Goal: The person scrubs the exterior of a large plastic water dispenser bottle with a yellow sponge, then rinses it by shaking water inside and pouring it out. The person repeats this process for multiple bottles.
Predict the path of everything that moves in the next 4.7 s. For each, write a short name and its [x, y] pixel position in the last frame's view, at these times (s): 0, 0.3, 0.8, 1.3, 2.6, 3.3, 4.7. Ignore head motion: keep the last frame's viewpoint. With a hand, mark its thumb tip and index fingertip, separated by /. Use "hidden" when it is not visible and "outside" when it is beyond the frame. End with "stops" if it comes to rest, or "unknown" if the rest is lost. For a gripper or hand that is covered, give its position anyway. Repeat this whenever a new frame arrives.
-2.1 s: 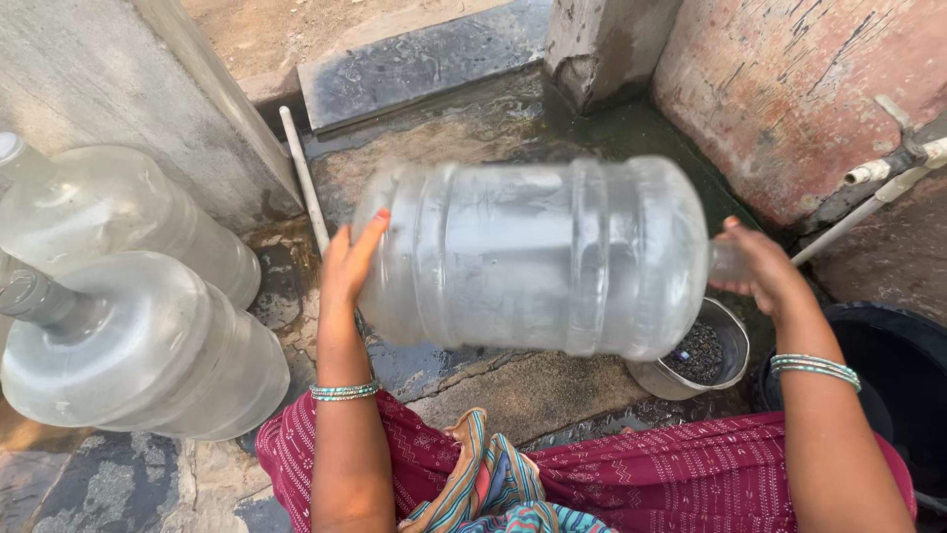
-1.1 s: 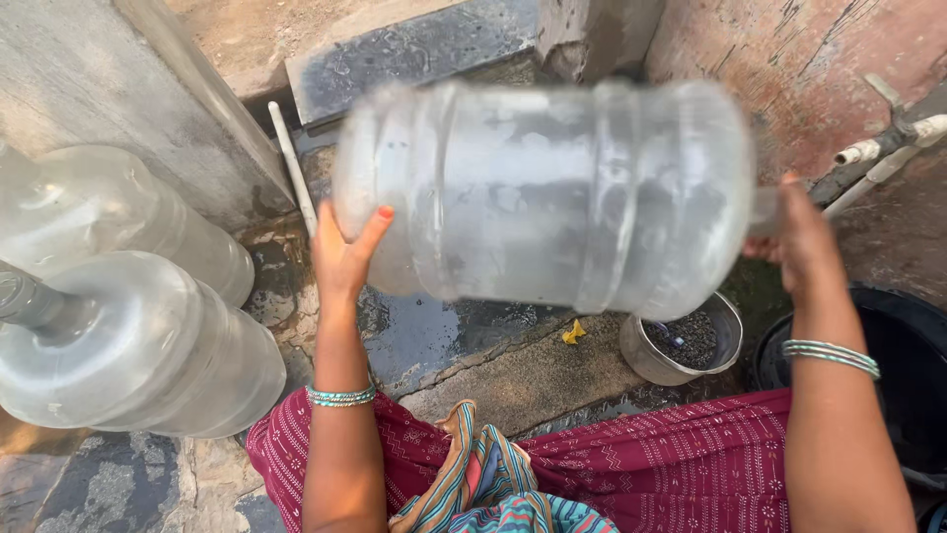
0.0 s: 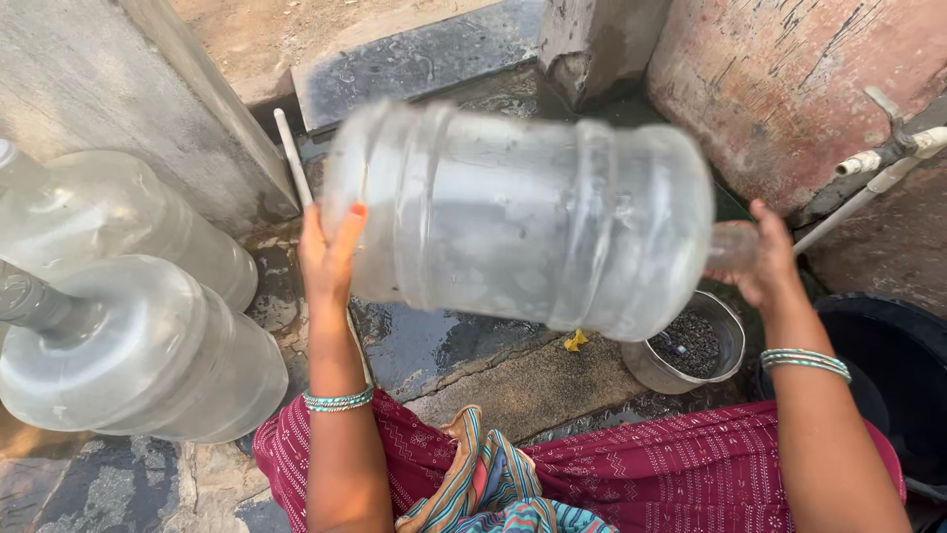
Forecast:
large clear plastic water bottle: [518, 219] [522, 299] [539, 181] [513, 310] [520, 164] [513, 293] [553, 147]
left hand: [360, 222]/[339, 205] [394, 251]/[360, 262] [326, 326]/[289, 262] [395, 255]/[359, 269] [297, 282]/[248, 214] [396, 244]/[349, 258] [317, 254]/[300, 199]
right hand: [763, 206]/[724, 231] [709, 233]/[698, 266] [857, 220]/[810, 206] [686, 254]/[680, 281] [815, 206]/[791, 192] [701, 244]/[690, 269] [827, 187]/[818, 174]

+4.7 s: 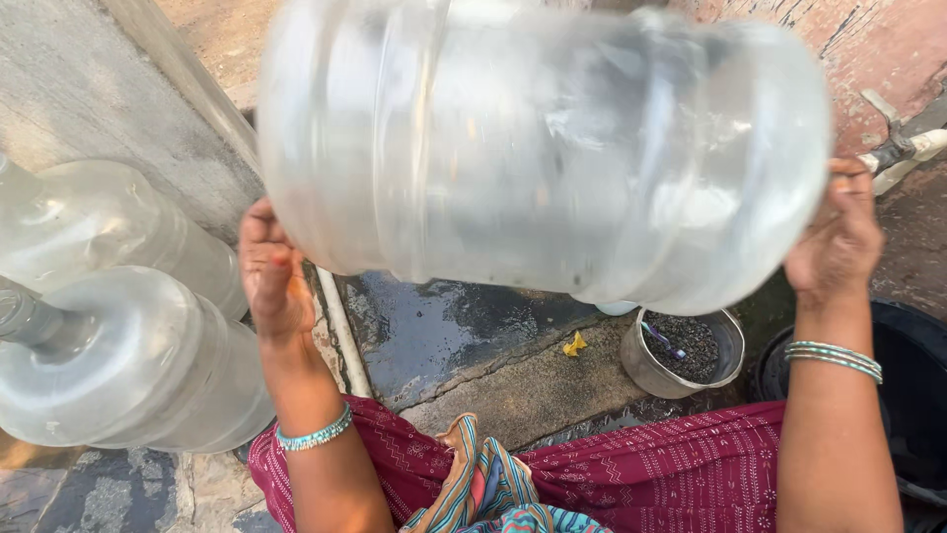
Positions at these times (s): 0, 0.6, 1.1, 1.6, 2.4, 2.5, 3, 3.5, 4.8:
large clear plastic water bottle: [545, 148] [512, 268] [515, 143] [502, 262] [537, 230] [532, 278] [537, 151] [519, 239] [529, 264]
left hand: [305, 262]/[290, 206] [379, 243]/[354, 249] [247, 277]/[256, 208] [368, 238]/[336, 238] [365, 239]/[330, 218] [391, 244]/[360, 244] [303, 299]/[240, 205] [380, 231]/[347, 213] [387, 255]/[359, 244]
right hand: [829, 184]/[820, 170] [707, 231]/[692, 264] [825, 190]/[806, 178] [703, 230]/[678, 256] [816, 200]/[774, 212] [759, 222]/[738, 257] [848, 189]/[821, 172] [735, 216]/[709, 242] [737, 212]/[717, 238]

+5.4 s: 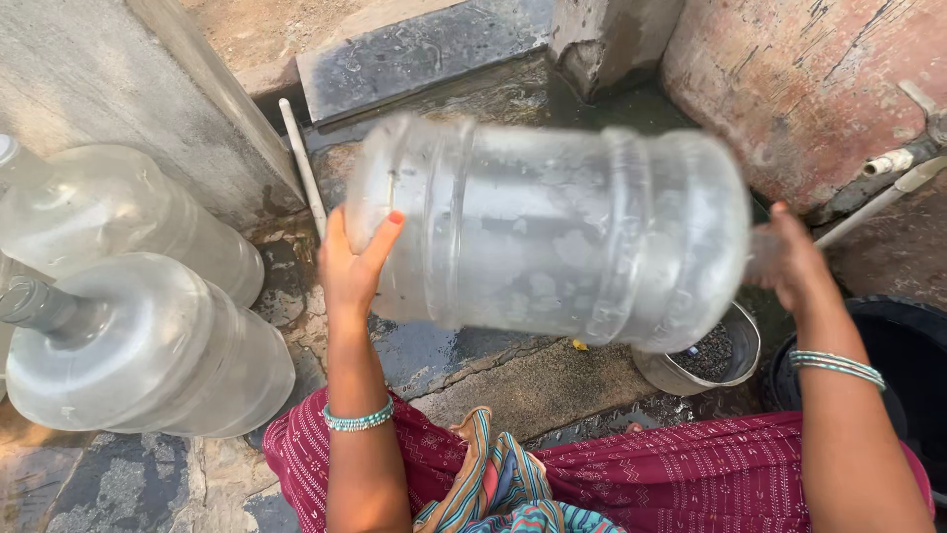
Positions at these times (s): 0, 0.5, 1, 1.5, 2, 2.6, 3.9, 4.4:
large clear plastic water bottle: [547, 231] [552, 166] [561, 193] [535, 217] [579, 182] [563, 150] [593, 165] [550, 286]
left hand: [397, 227]/[360, 213] [297, 239]/[315, 189] [325, 216]/[352, 181] [370, 232]/[358, 220] [401, 258]/[339, 186] [338, 257]/[306, 196] [404, 276]/[337, 193] [424, 246]/[385, 256]
right hand: [773, 213]/[738, 231] [836, 187]/[810, 192] [796, 209]/[758, 212] [791, 201]/[761, 212] [844, 202]/[807, 193] [877, 194]/[848, 191] [859, 200]/[827, 178] [746, 226]/[737, 258]

